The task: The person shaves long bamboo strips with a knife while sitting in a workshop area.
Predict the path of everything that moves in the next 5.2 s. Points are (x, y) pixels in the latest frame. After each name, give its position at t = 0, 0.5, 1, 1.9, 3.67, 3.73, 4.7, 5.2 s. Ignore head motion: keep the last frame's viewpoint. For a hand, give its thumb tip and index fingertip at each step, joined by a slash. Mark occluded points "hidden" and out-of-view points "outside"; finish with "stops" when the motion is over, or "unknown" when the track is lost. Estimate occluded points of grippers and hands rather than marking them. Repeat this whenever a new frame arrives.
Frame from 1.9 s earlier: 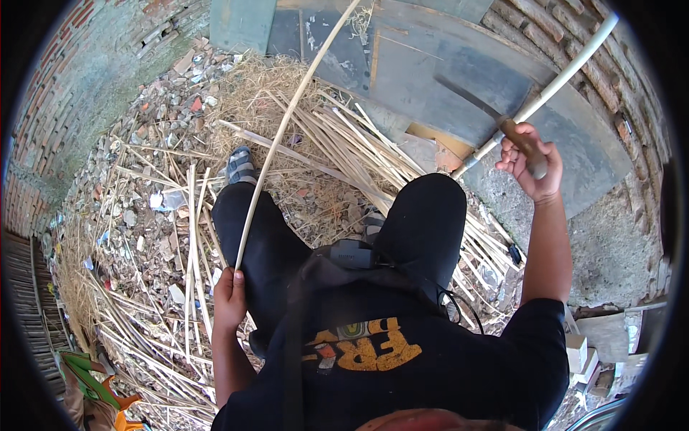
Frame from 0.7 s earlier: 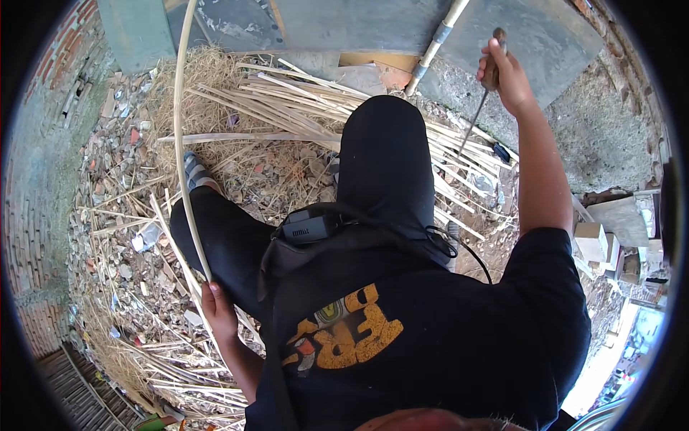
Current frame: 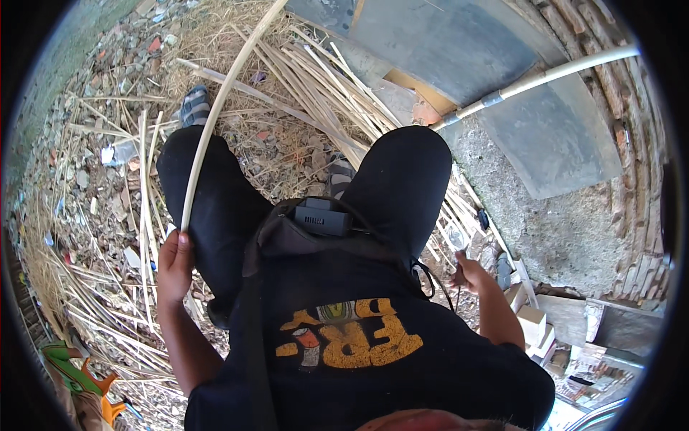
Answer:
long thin bamboo strip: (219, 102) (211, 116) (212, 120) (208, 128) (203, 133) stops
right hand: (458, 251)/(455, 266) (459, 268)/(460, 283) (454, 282)/(462, 276) (432, 314)/(430, 315) (434, 311)/(435, 314) (433, 309)/(434, 313) (438, 299)/(437, 300) (439, 296)/(438, 297)

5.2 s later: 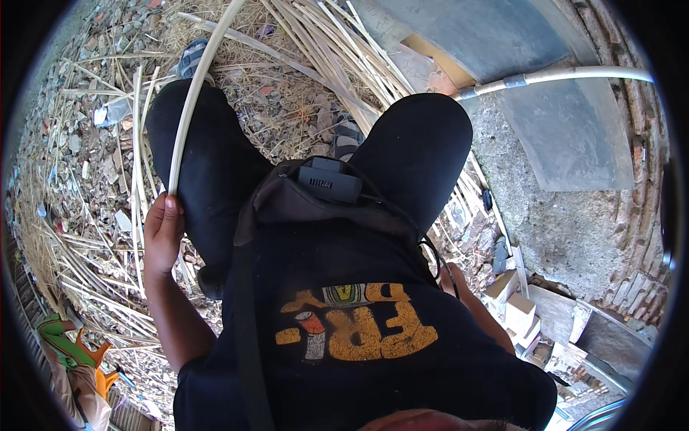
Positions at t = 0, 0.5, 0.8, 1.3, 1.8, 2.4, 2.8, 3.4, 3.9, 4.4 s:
long thin bamboo strip: (196, 86) (195, 86) (196, 86) (196, 84) (196, 79) (207, 61) (217, 52) (255, 13) (252, 5) (239, 3)
long knife with wooden handle: hidden hidden hidden hidden (490, 235) (459, 214) (480, 197) (519, 163) outside outside
left hand: (168, 196)/(178, 212) (169, 195)/(178, 213) (169, 195)/(178, 213) (168, 194)/(179, 212) (170, 194)/(180, 213) (173, 193)/(183, 211) (178, 192)/(187, 210) (178, 190)/(179, 209) (173, 186)/(174, 203) (173, 174)/(173, 193)
right hand: (436, 274)/(435, 275) (436, 269)/(433, 270) (439, 264)/(436, 264) (442, 260)/(440, 257) (488, 227)/(510, 210) (460, 222)/(462, 214) (442, 223)/(439, 224) (529, 200)/(530, 188) (477, 58)/(451, 46) (348, 18)/(349, 5)

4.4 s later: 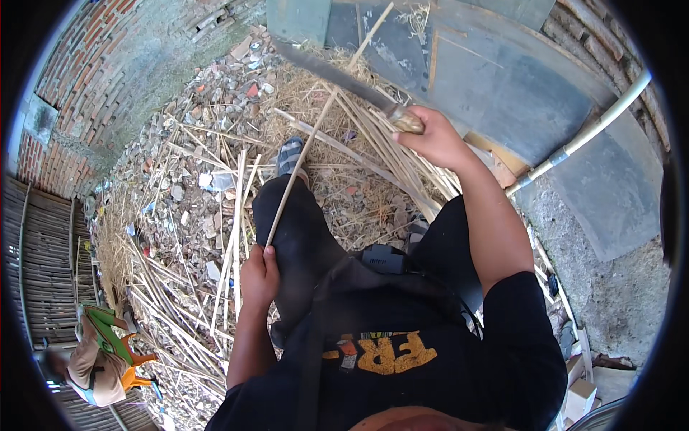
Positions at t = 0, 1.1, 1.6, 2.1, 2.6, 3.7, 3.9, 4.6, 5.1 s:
long thin bamboo strip: (319, 122) (343, 146) (343, 150) (346, 147) (345, 150) (326, 141) (331, 138) (344, 152) (340, 153)
long knife with wooden handle: (353, 86) (334, 136) (312, 166) (316, 179) (311, 174) (335, 119) (336, 118) (333, 139) (321, 163)
left hand: (269, 246)/(266, 259) (270, 262)/(269, 272) (265, 261)/(267, 273) (266, 260)/(268, 272) (265, 261)/(268, 275) (270, 260)/(268, 271) (268, 262)/(266, 272) (267, 267)/(263, 274) (270, 277)/(269, 287)
right hand: (395, 138)/(396, 125) (391, 156)/(391, 146) (383, 162)/(382, 154) (382, 170)/(377, 162) (380, 168)/(376, 158) (388, 142)/(387, 135) (389, 144)/(389, 137) (400, 154)/(394, 145) (391, 157)/(390, 148)

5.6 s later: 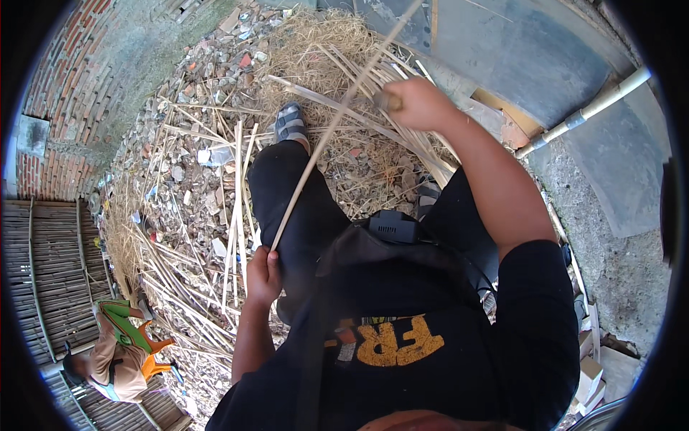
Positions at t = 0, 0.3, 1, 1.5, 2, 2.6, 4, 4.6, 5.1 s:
long thin bamboo strip: (336, 119) (338, 117) (339, 113) (338, 106) (327, 106) (319, 113) (323, 129) (323, 120) (332, 122)
long knife with wooden handle: (342, 92) (340, 82) (323, 111) (319, 126) (330, 88) (311, 132) (319, 131) (329, 79) (320, 118)
right hand: (393, 107)/(392, 102) (399, 103)/(394, 90) (396, 104)/(389, 93) (391, 107)/(391, 101) (405, 98)/(399, 88) (388, 124)/(383, 113) (381, 126)/(379, 117) (391, 105)/(387, 97) (388, 124)/(385, 118)

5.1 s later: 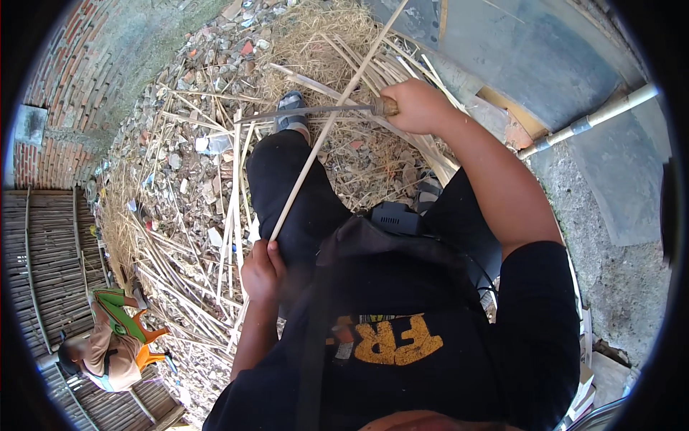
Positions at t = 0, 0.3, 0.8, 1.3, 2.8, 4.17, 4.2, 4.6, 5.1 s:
long thin bamboo strip: (333, 113) (333, 116) (336, 113) (333, 110) (327, 100) (333, 111) stops
long knife with wooden handle: (321, 109) (320, 121) (337, 87) (325, 80) (355, 41) (310, 129) (314, 121) (308, 126) (333, 79)
left hand: (271, 242)/(269, 250) (271, 246)/(268, 253) (273, 243)/(269, 251) (273, 241)/(270, 249) (264, 256)/(264, 264) (268, 252)/(266, 263) stops
right hand: (391, 117)/(388, 111) (387, 120)/(384, 109) (395, 107)/(391, 96) (390, 106)/(391, 96) (392, 84)/(404, 73) (384, 121)/(378, 110) (385, 118)/(379, 107) (385, 119)/(377, 112) (399, 103)/(393, 97)

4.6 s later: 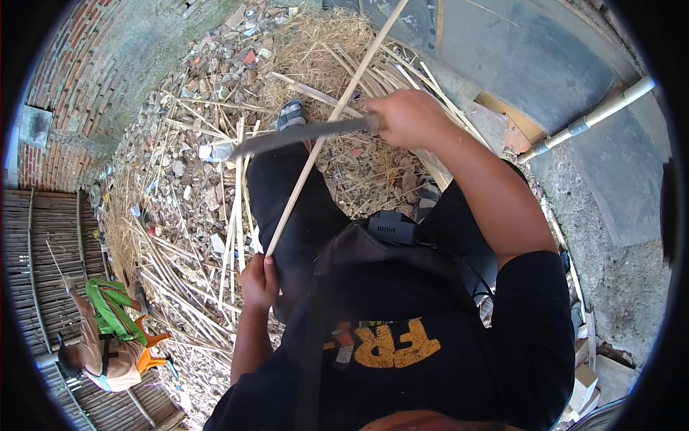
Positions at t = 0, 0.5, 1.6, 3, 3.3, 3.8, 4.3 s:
long thin bamboo strip: (331, 122) (334, 119) (328, 118) (333, 118) (330, 115) (332, 116) (336, 109)
long knife with wooden handle: (312, 131) (338, 86) (323, 117) (319, 135) (329, 89) (346, 65) (362, 44)
right hand: (388, 126)/(380, 118) (402, 110)/(396, 104) (397, 123)/(391, 115) (396, 122)/(389, 114) (399, 109)/(392, 98) (403, 103)/(402, 93) (413, 87)/(409, 73)

